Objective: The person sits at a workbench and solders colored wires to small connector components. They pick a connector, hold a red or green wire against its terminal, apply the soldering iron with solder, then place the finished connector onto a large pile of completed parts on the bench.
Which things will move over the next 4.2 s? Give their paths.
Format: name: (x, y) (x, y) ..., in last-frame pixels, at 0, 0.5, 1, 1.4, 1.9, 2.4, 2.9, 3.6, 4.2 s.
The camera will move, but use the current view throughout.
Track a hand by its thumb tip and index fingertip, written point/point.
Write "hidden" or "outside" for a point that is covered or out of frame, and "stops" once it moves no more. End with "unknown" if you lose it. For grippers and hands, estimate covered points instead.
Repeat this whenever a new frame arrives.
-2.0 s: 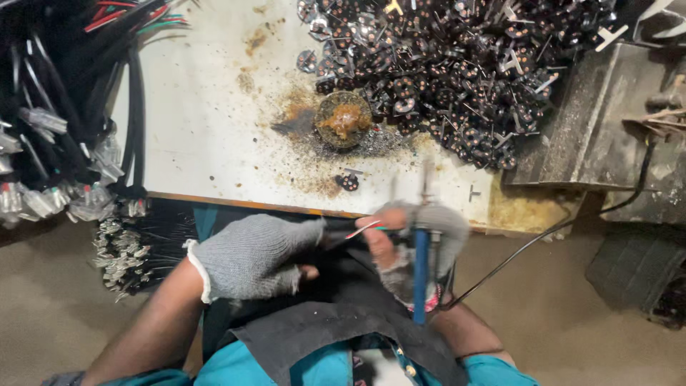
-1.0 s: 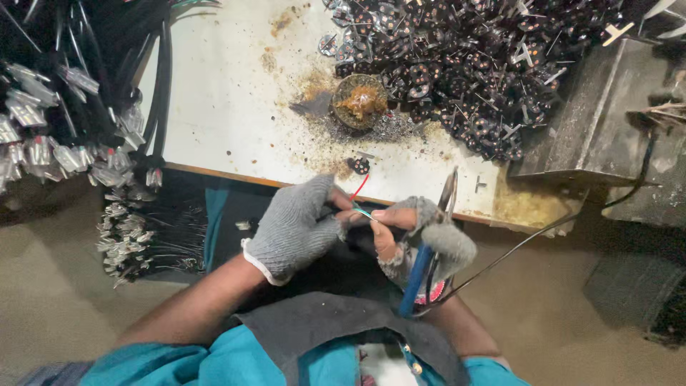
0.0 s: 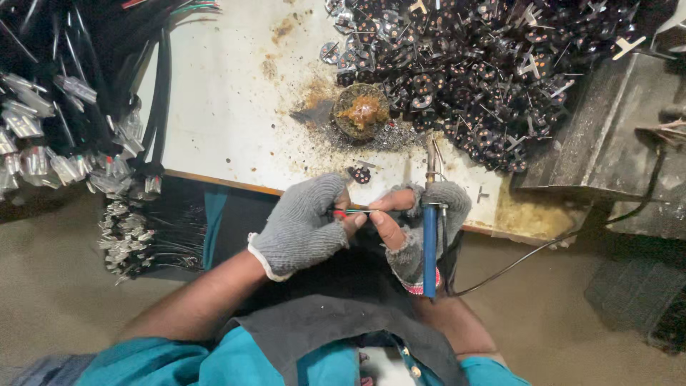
blue-handled soldering iron: (431, 217) (425, 217) (407, 199) (398, 195) (411, 223) (406, 238) (400, 244) (404, 241) (393, 245)
black cable with colored wire ends: (338, 213) (337, 219) (308, 129) (315, 125) (336, 183) (343, 188) (345, 184) stops
left hand: (362, 221)/(335, 213) (357, 228)/(352, 214) (338, 132)/(317, 131) (343, 131)/(325, 126) (347, 191)/(349, 183) (348, 195)/(343, 183) (351, 193)/(349, 174) (353, 187)/(345, 177) (359, 185)/(348, 175)
right hand: (376, 213)/(385, 206) (375, 211)/(382, 206) (367, 183)/(384, 178) (359, 175)/(389, 171) (381, 228)/(397, 199) (387, 227)/(390, 209) (380, 233)/(379, 214) (387, 228)/(391, 212) (376, 235)/(372, 218)

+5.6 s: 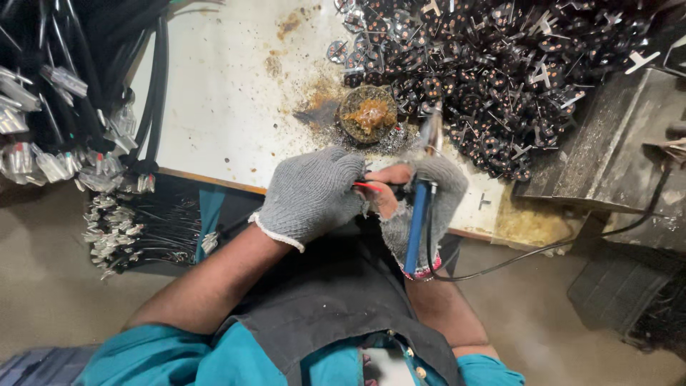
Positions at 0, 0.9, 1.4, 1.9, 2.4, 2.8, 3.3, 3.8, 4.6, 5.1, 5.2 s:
blue-handled soldering iron: (422, 193) (423, 208) (419, 218) (418, 215) (425, 221) (461, 203) (445, 208) (428, 212) (393, 214) stops
black cable with colored wire ends: (353, 183) (349, 193) (340, 191) (336, 199) (338, 202) (304, 136) (312, 129) (310, 143) (331, 200) stops
small round black connector: (367, 176) (369, 196) (362, 159) (355, 165) (349, 158) (309, 85) (322, 91) (318, 96) (353, 193) stops
left hand: (361, 193)/(350, 177) (352, 191)/(347, 183) (351, 202)/(347, 197) (346, 209)/(339, 196) (361, 216)/(352, 203) (333, 146)/(322, 142) (341, 135)/(328, 131) (337, 140)/(317, 142) (343, 208)/(337, 194) (343, 205)/(335, 199) (346, 199)/(336, 193)
right hand: (372, 184)/(423, 169) (376, 184)/(386, 196) (374, 191)/(377, 199) (370, 202)/(405, 192) (370, 212)/(380, 206) (410, 186)/(465, 183) (398, 186)/(448, 186) (387, 183)/(394, 179) (361, 196)/(365, 174) (352, 201)/(362, 185) (351, 200)/(363, 181)

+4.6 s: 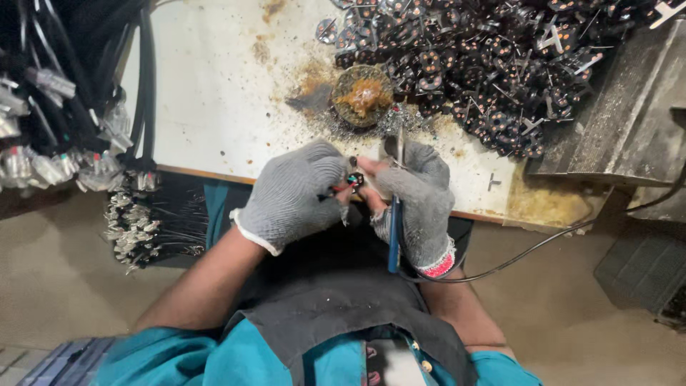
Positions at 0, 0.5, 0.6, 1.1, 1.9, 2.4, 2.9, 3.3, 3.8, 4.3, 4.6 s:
blue-handled soldering iron: (397, 199) (396, 200) (396, 200) (407, 237) (393, 244) (403, 244) (399, 243) (402, 242) (445, 204) (505, 129) (485, 182)
black cable with colored wire ends: (332, 189) (330, 192) (330, 192) (344, 186) (351, 190) (353, 189) (353, 187) (355, 187) (352, 185) stops
left hand: (345, 196)/(338, 183) (346, 193)/(337, 187) (348, 187)/(338, 181) (350, 189)/(347, 172) (351, 200)/(349, 176) (352, 198)/(351, 176) (353, 190)/(348, 176) (352, 187)/(352, 173) stops
right hand: (363, 183)/(365, 160) (354, 189)/(363, 171) (352, 187)/(363, 167) (378, 226)/(384, 208) (376, 222)/(385, 239) (387, 238)/(388, 227) (376, 240)/(378, 221) (378, 239)/(381, 216) (429, 205)/(454, 169) (465, 109)/(507, 89) (441, 156)/(493, 145)

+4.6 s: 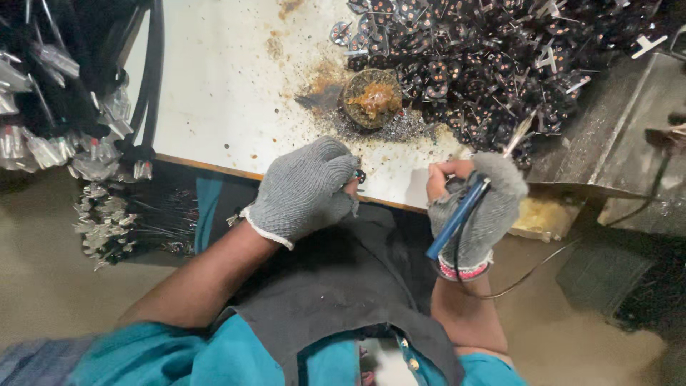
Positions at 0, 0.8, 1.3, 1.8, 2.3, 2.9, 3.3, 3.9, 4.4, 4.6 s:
blue-handled soldering iron: (479, 188) (430, 218) (415, 166) (409, 225) (431, 201) (431, 201) (406, 192) (405, 189) (447, 213) (456, 226)
black cable with colored wire ends: (347, 181) (346, 182) (346, 180) (348, 181) (336, 180) (307, 193) outside outside hidden hidden
small round black connector: (359, 176) (357, 176) (359, 174) (360, 175) (360, 172) (375, 176) outside outside hidden hidden
black cable with colored wire ends: hidden hidden hidden hidden hidden hidden hidden (160, 39) (328, 198) (340, 222)
small round black connector: hidden (392, 201) (389, 151) (389, 182) (390, 156) (384, 164) stops
left hand: (354, 183)/(348, 174) (352, 185)/(349, 176) (355, 181)/(347, 173) (351, 184)/(348, 173) (349, 184)/(341, 176) (301, 210)/(299, 188) (450, 66)/(477, 9) (167, 94)/(145, 90) (294, 218)/(298, 213) (311, 247)/(313, 231)
right hand: (438, 161)/(489, 153) (397, 206)/(422, 191) (383, 158)/(406, 135) (382, 202)/(391, 218) (379, 184)/(394, 161) (377, 193)/(394, 168) (392, 175)/(390, 159) (387, 176)/(376, 156) (391, 200)/(413, 174) (397, 211)/(395, 205)

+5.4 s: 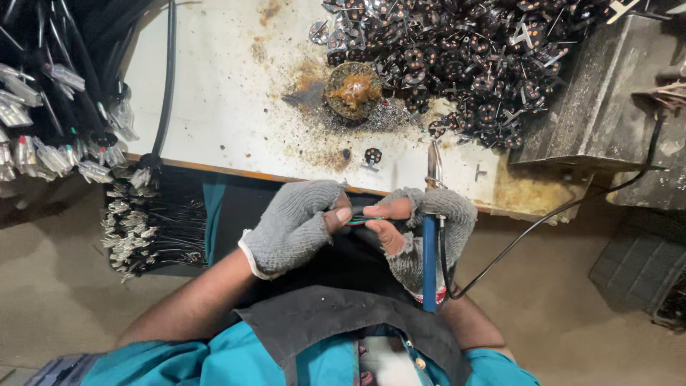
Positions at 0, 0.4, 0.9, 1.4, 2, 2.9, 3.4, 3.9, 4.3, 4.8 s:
blue-handled soldering iron: (431, 225) (437, 228) (435, 228) (434, 228) (432, 214) (428, 181) (397, 183) (415, 191) (408, 225) (397, 230)
black cable with colored wire ends: (348, 219) (353, 218) (349, 231) (347, 237) (339, 218) (311, 139) (306, 108) (326, 174) (341, 176) (346, 177)
small round black connector: (373, 155) (373, 155) (373, 155) (373, 155) (373, 155) (373, 155) (365, 160) (357, 167) stops
left hand: (346, 216)/(339, 221) (351, 219)/(343, 217) (349, 226)/(341, 229) (358, 227)/(354, 234) (359, 230)/(352, 221) (338, 147)/(324, 142) (334, 114)/(316, 109) (346, 181)/(330, 173) (352, 176)/(340, 172) (353, 184)/(342, 173)
right hand: (370, 219)/(373, 214) (380, 221)/(402, 205) (372, 234)/(395, 218) (374, 236)/(386, 222) (378, 224)/(386, 210) (386, 166)/(419, 156) (372, 169)/(370, 170) (373, 200)/(394, 165) (379, 223)/(392, 197) (377, 214)/(384, 221)

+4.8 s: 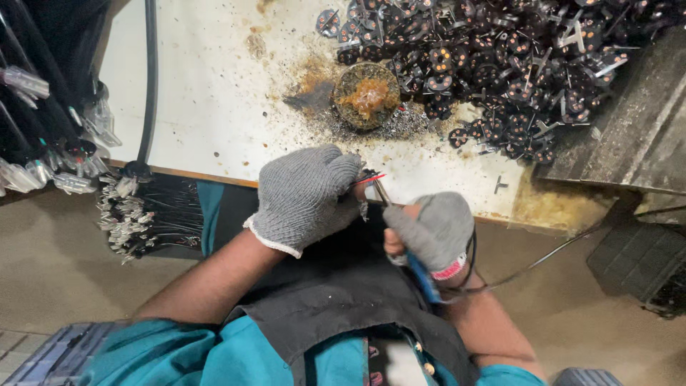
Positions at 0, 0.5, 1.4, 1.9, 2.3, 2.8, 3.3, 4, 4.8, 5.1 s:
blue-handled soldering iron: (405, 239) (419, 242) (402, 238) (432, 206) (440, 185) (450, 225) (447, 221) (477, 186) (425, 206) (430, 212)
black cable with colored wire ends: (354, 183) (355, 182) (356, 182) (356, 178) (358, 181) (345, 202) (346, 207) (313, 117) (318, 194) (338, 215)
small round black connector: (369, 176) (368, 175) (369, 175) (370, 173) (369, 175) (356, 166) (351, 160) (316, 61) (351, 162) (382, 197)
left hand: (360, 191)/(350, 179) (365, 180)/(351, 175) (368, 184)/(353, 175) (362, 184)/(349, 174) (365, 189)/(353, 176) (359, 214)/(358, 212) (369, 227)/(362, 212) (343, 126)/(326, 127) (334, 202)/(322, 194) (359, 246)/(348, 235)
right hand: (385, 222)/(392, 228) (395, 227)/(401, 211) (386, 221)/(393, 234) (411, 201)/(431, 165) (381, 175)/(429, 148) (375, 212)/(389, 201) (383, 211)/(389, 206) (423, 163)/(485, 165) (383, 181)/(406, 176) (392, 202)/(397, 192)

